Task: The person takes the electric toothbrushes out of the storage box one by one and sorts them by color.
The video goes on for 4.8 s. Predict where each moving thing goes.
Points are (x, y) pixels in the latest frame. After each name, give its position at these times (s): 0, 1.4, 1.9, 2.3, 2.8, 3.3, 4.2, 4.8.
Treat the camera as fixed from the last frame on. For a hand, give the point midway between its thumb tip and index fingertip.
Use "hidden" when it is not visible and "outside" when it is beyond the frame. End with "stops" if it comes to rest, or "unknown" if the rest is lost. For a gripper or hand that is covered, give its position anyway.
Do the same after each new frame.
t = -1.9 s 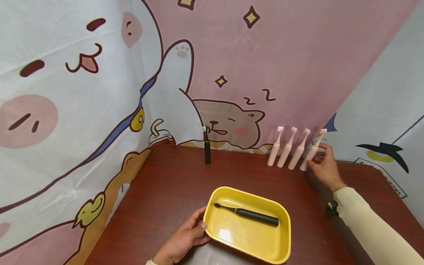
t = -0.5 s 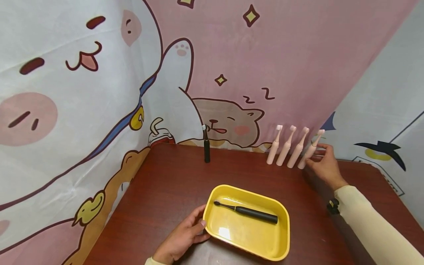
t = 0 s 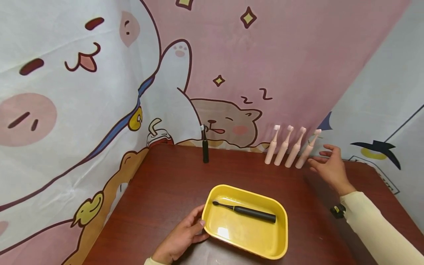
right hand: (322, 152) (277, 162) (258, 177) (252, 186) (246, 203) (245, 206) (243, 214) (247, 221)

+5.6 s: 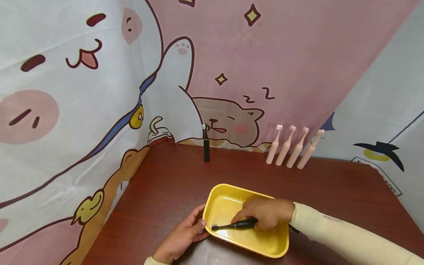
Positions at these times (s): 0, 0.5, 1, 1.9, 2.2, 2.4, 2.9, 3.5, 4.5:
black electric toothbrush: (245, 224) (247, 227) (246, 225) (240, 201) (240, 191) (239, 187) (237, 175) (236, 161) (233, 149)
right hand: (249, 226) (252, 229) (251, 225) (245, 201) (243, 191) (242, 187) (240, 176) (239, 160) (237, 150)

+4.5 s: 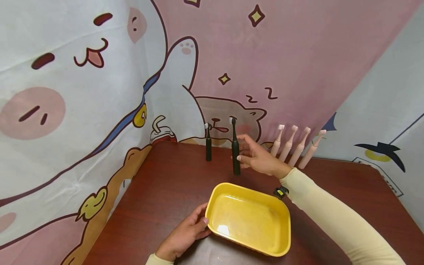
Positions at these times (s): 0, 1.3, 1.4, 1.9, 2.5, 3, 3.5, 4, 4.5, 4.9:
black electric toothbrush: (235, 148) (225, 142) (225, 142) (222, 142) (220, 142) stops
right hand: (240, 149) (230, 143) (229, 142) (227, 142) (225, 143) (223, 143) stops

